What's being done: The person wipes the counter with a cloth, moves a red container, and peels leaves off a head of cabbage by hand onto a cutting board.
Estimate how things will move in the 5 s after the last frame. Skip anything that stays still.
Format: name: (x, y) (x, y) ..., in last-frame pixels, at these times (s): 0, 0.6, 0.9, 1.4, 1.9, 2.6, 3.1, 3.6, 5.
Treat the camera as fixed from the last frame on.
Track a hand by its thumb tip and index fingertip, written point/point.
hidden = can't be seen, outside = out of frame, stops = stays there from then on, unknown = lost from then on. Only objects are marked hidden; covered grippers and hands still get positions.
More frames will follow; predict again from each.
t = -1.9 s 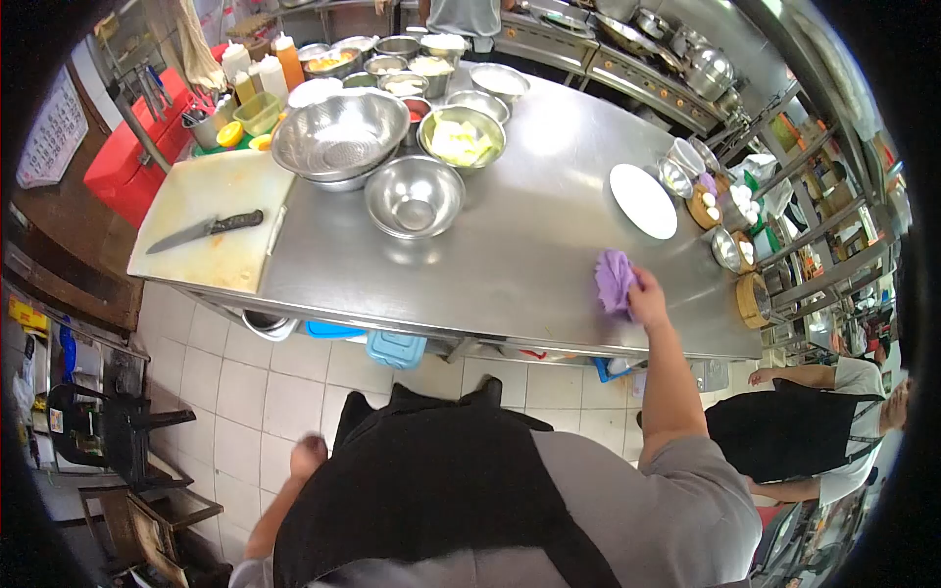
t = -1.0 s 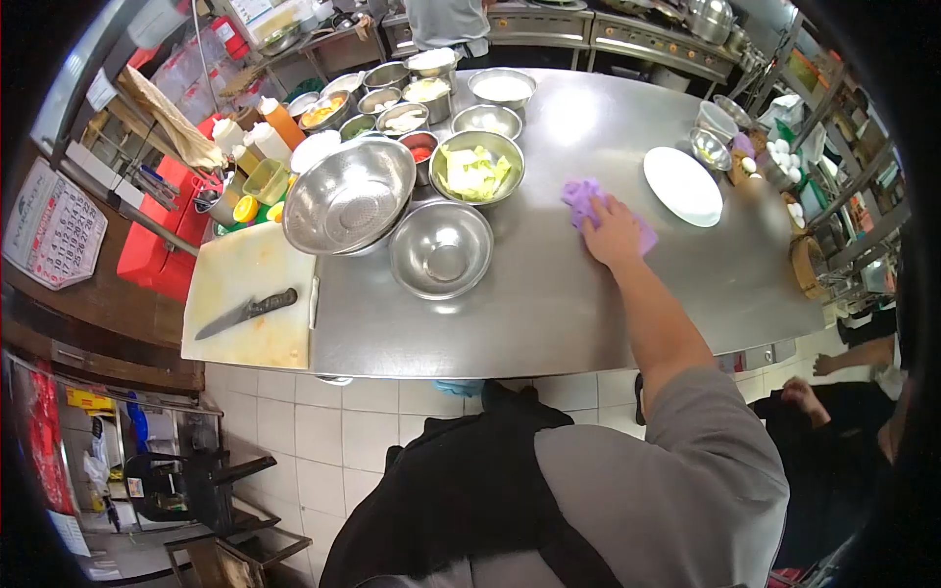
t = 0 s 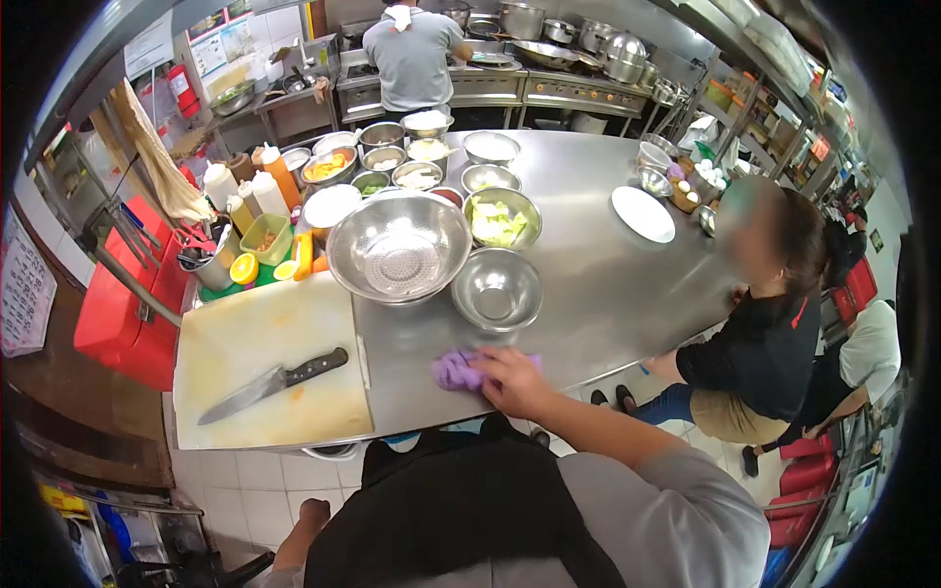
purple cloth: (473, 370) (425, 358) (433, 355) stops
left hand: (330, 510)/(326, 509) (364, 525)/(357, 528) (355, 534)/(349, 538) (346, 458)/(343, 463) (123, 229)/(118, 220) (171, 46)/(175, 30) (310, 13)/outside (317, 9)/outside unknown
right hand: (484, 385)/(474, 366) (456, 392)/(446, 366) (512, 418)/(501, 398) (518, 402)/(514, 388) (525, 375)/(529, 363) (525, 376)/(531, 360) (528, 374)/(534, 359) (529, 373)/(536, 360) (524, 370)/(528, 355)

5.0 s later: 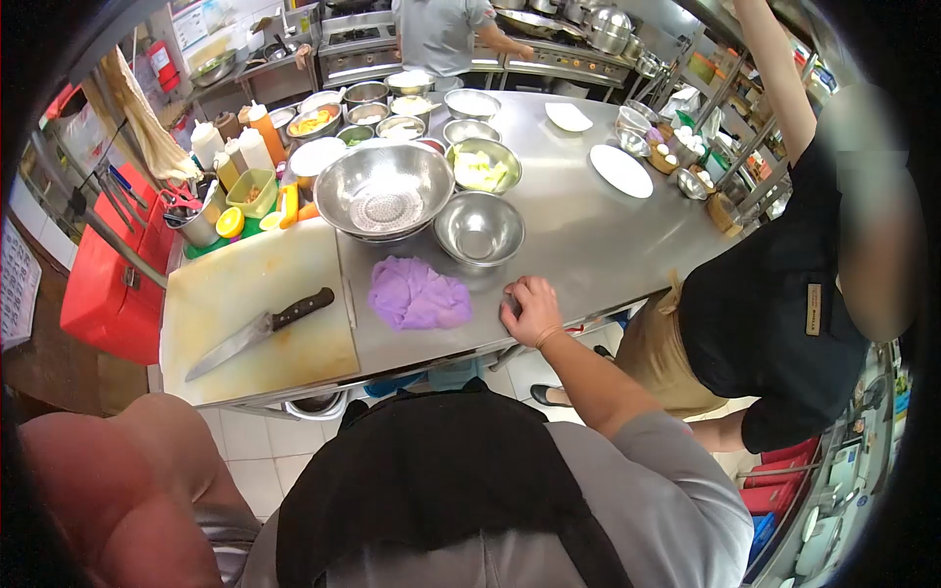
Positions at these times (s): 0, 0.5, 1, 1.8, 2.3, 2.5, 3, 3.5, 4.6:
right hand: (507, 306)/(510, 291) (487, 353)/(485, 343) (480, 444)/(482, 437) (496, 517)/(499, 514) (522, 523)/(526, 523) (497, 511)/(499, 511) (398, 485)/(401, 487) (382, 476)/(385, 478) (454, 552)/(458, 550)

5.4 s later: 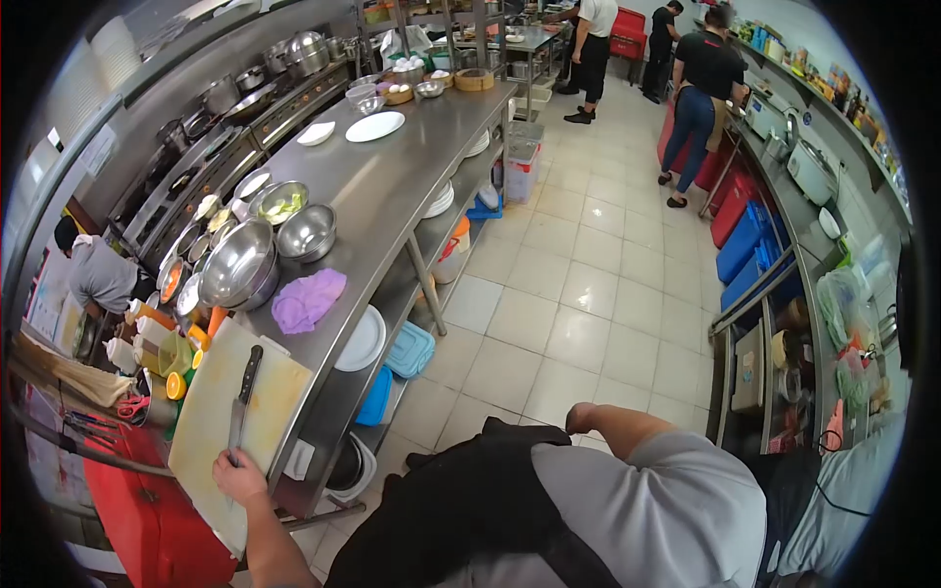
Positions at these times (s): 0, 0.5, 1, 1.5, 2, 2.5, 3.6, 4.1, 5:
left hand: (235, 451)/(228, 453) (233, 453)/(222, 452) (235, 452)/(222, 452) (234, 454)/(222, 451) (291, 507)/(268, 497) outside outside outside (142, 542)/(145, 543)
right hand: (568, 436)/(573, 434) (554, 424)/(559, 424) (551, 427)/(555, 425) (558, 424)/(560, 422) (553, 414)/(556, 413) (311, 542)/(312, 540) (101, 519)/(99, 511) (91, 487)/(91, 478) (85, 449)/(86, 443)

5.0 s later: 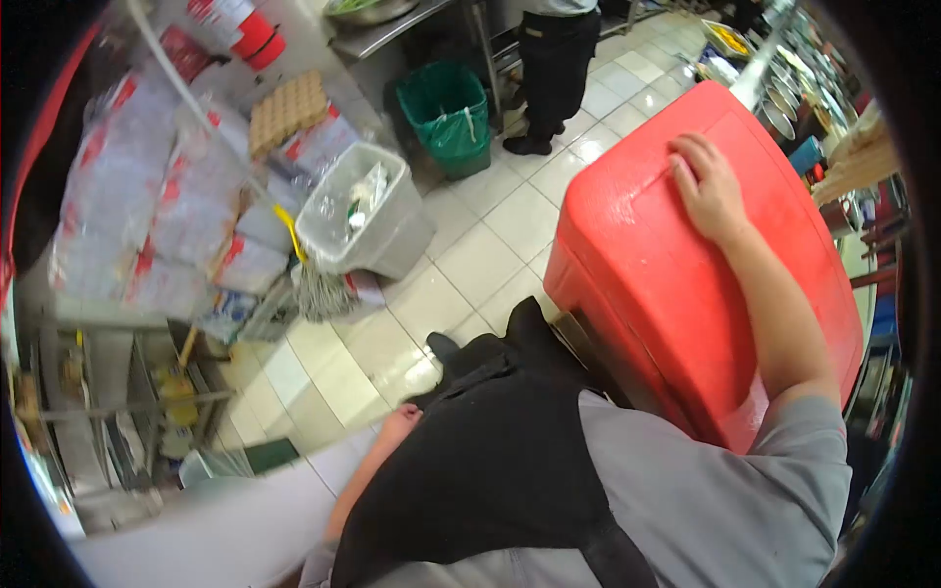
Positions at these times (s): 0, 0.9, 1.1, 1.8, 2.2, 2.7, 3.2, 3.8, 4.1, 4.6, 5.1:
left hand: (420, 413)/(415, 411) (401, 195)/(397, 199) (438, 131)/(434, 133) (521, 95)/(519, 98) (538, 97)/(535, 100) (527, 105)/(523, 110) (526, 103)/(522, 107) (532, 127)/(527, 131) (514, 143)/(508, 146) (541, 142)/(537, 145) (629, 121)/(629, 123)
right hand: (676, 159)/(677, 145) (740, 107)/(753, 111) (749, 112)/(759, 115) (772, 142)/(786, 156) (777, 148)/(790, 162) (779, 153)/(791, 167) (782, 155)/(795, 172) (786, 160)/(796, 178) (787, 161)/(796, 178) (783, 153)/(793, 170) (771, 146)/(789, 159)

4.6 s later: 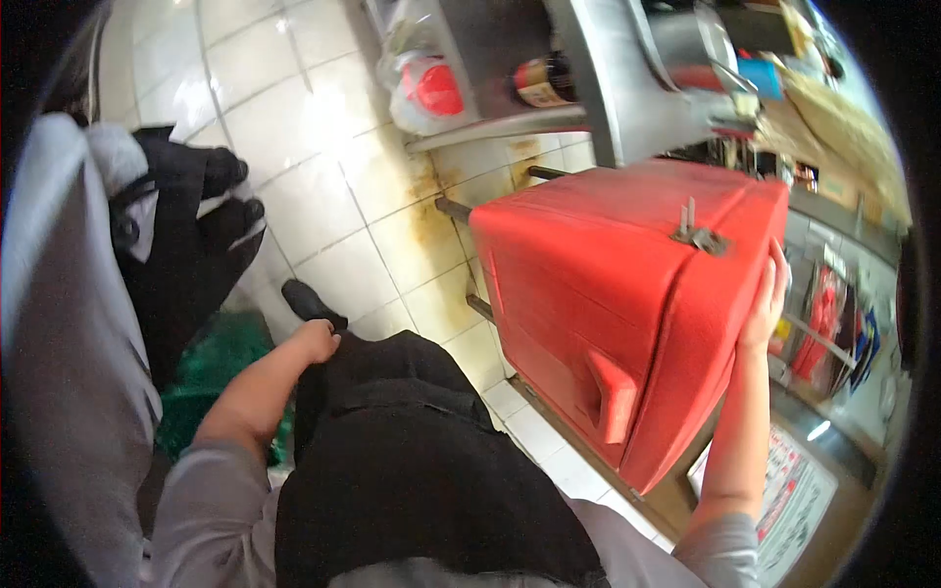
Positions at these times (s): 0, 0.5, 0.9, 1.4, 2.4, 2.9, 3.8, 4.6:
left hand: (338, 337)/(328, 331) (399, 220)/(376, 196) (510, 44)/(504, 18) (546, 25)/(543, 5) (634, 130)/(636, 106) (634, 146)/(637, 123) unknown
right hand: (772, 263)/(771, 240) (763, 280)/(777, 264) (765, 283)/(782, 261) (765, 274)/(774, 250) unknown

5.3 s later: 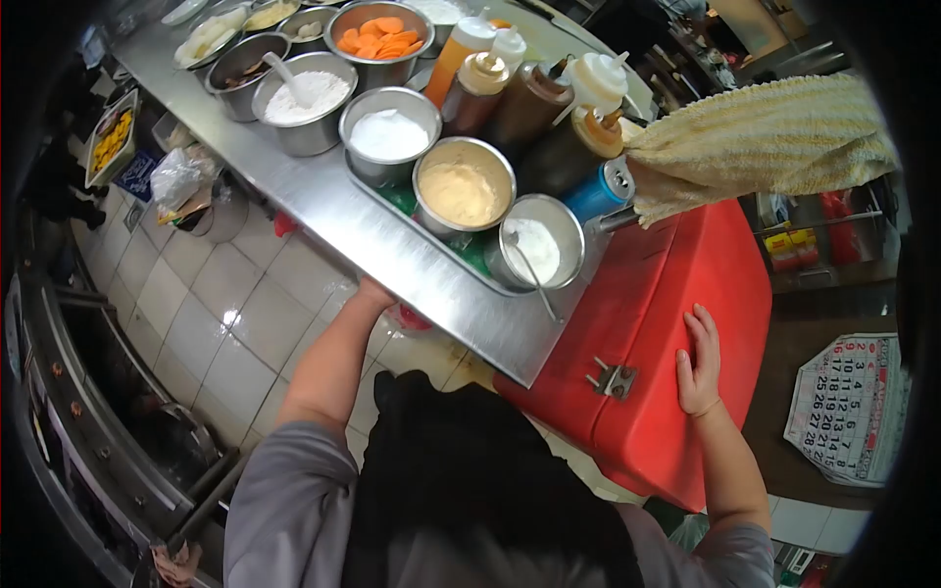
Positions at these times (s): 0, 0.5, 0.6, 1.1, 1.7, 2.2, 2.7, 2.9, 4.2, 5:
head of napa cabbage: hidden (352, 366) (343, 395) (458, 504) (509, 519) (513, 495) (503, 514) (468, 520) (564, 506) (720, 459)
napa cabbage leaf: hidden hidden hidden hidden hidden (540, 501) (567, 455) (558, 468) (724, 479) (676, 512)
right hand: (684, 352)/(692, 315) (684, 349)/(690, 321) (683, 350)/(691, 324) (525, 531)/(531, 400) (551, 530)/(565, 451) (562, 488)/(571, 407) (576, 428)/(576, 386) (546, 435)/(534, 408) (766, 488)/(767, 474) (673, 525)/(670, 514)

